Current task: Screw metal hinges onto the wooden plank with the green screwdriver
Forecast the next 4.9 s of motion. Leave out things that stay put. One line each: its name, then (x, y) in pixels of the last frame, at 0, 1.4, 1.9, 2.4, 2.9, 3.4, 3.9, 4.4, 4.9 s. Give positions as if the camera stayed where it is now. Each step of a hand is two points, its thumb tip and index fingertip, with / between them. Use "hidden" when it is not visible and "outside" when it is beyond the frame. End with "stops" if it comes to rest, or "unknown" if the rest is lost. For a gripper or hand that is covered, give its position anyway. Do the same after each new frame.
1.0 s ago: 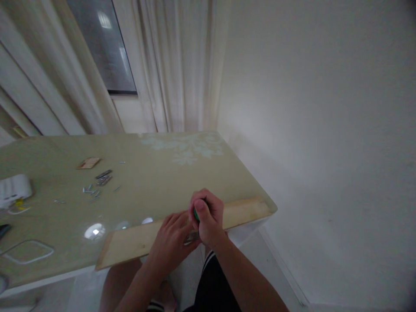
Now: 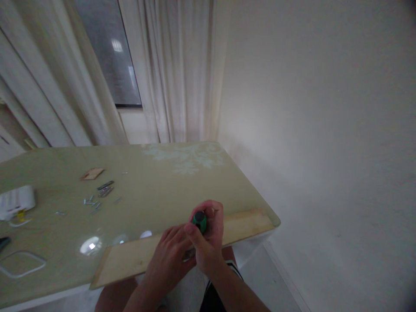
green screwdriver: (200, 224) (204, 234) (202, 220) (201, 221) (198, 219) (200, 219) stops
left hand: (190, 250)/(197, 245) (189, 248)/(204, 234) (192, 250)/(201, 239) stops
right hand: (192, 225)/(199, 213) (198, 243)/(202, 223) (201, 229)/(198, 217) (199, 229)/(197, 220) (203, 226)/(194, 219) unknown

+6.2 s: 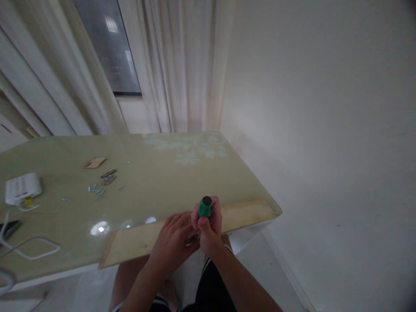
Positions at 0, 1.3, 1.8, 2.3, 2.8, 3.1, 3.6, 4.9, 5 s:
green screwdriver: (205, 209) (201, 212) (206, 209) (204, 215) (207, 217) (196, 226) (195, 223) (205, 211) (201, 212)
left hand: (196, 237)/(202, 226) (203, 243)/(201, 233) (199, 239)/(201, 234) (200, 238)/(200, 238) (198, 239)/(201, 239) (199, 239)/(200, 239) (199, 238)/(200, 238) (203, 235)/(201, 236) (204, 235)/(200, 237)
right hand: (204, 221)/(202, 209) (203, 217)/(200, 214) (203, 214)/(208, 206) (197, 219)/(213, 211) (192, 209)/(214, 201) (198, 228)/(194, 224) (199, 221)/(191, 223) (189, 200)/(207, 197) (192, 210)/(197, 204)

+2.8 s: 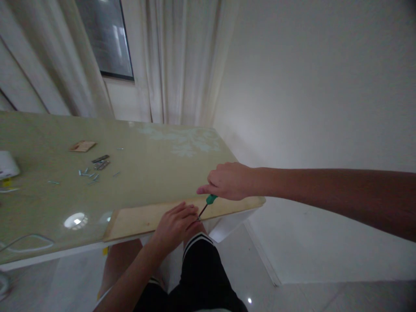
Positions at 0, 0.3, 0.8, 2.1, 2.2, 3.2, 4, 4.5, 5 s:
green screwdriver: (211, 199) (202, 206) (202, 203) (209, 194) (206, 195) (209, 198) (209, 197) (202, 176) (192, 155)
long wooden plank: (187, 214) (187, 214) (187, 215) (189, 214) (189, 214) (189, 214) (189, 213) (184, 197) (181, 178)
left hand: (198, 221)/(199, 221) (198, 221)/(199, 221) (198, 220)/(199, 220) (202, 218)/(199, 219) (203, 217)/(199, 219) (200, 221)/(200, 218) (199, 221)/(199, 218) (196, 198)/(195, 198) (191, 181)/(188, 182)
right hand: (199, 192)/(215, 187) (204, 207)/(200, 205) (206, 201)/(197, 203) (196, 184)/(210, 184) (199, 192)/(202, 188) (204, 193)/(206, 192) (211, 199)/(204, 200) (191, 174)/(198, 168) (185, 147)/(189, 144)

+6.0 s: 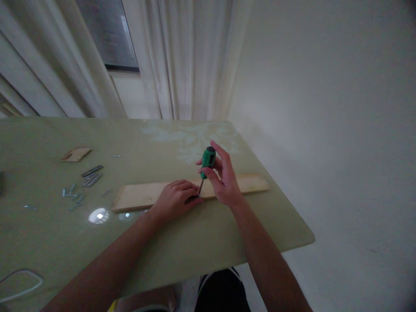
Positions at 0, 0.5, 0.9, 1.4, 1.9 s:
green screwdriver: (207, 165) (203, 165) (196, 164) (205, 162) (204, 163)
right hand: (204, 170)/(212, 142) (195, 173)/(203, 147) (198, 172)/(199, 149) (200, 169)/(202, 158) (204, 169)/(202, 158)

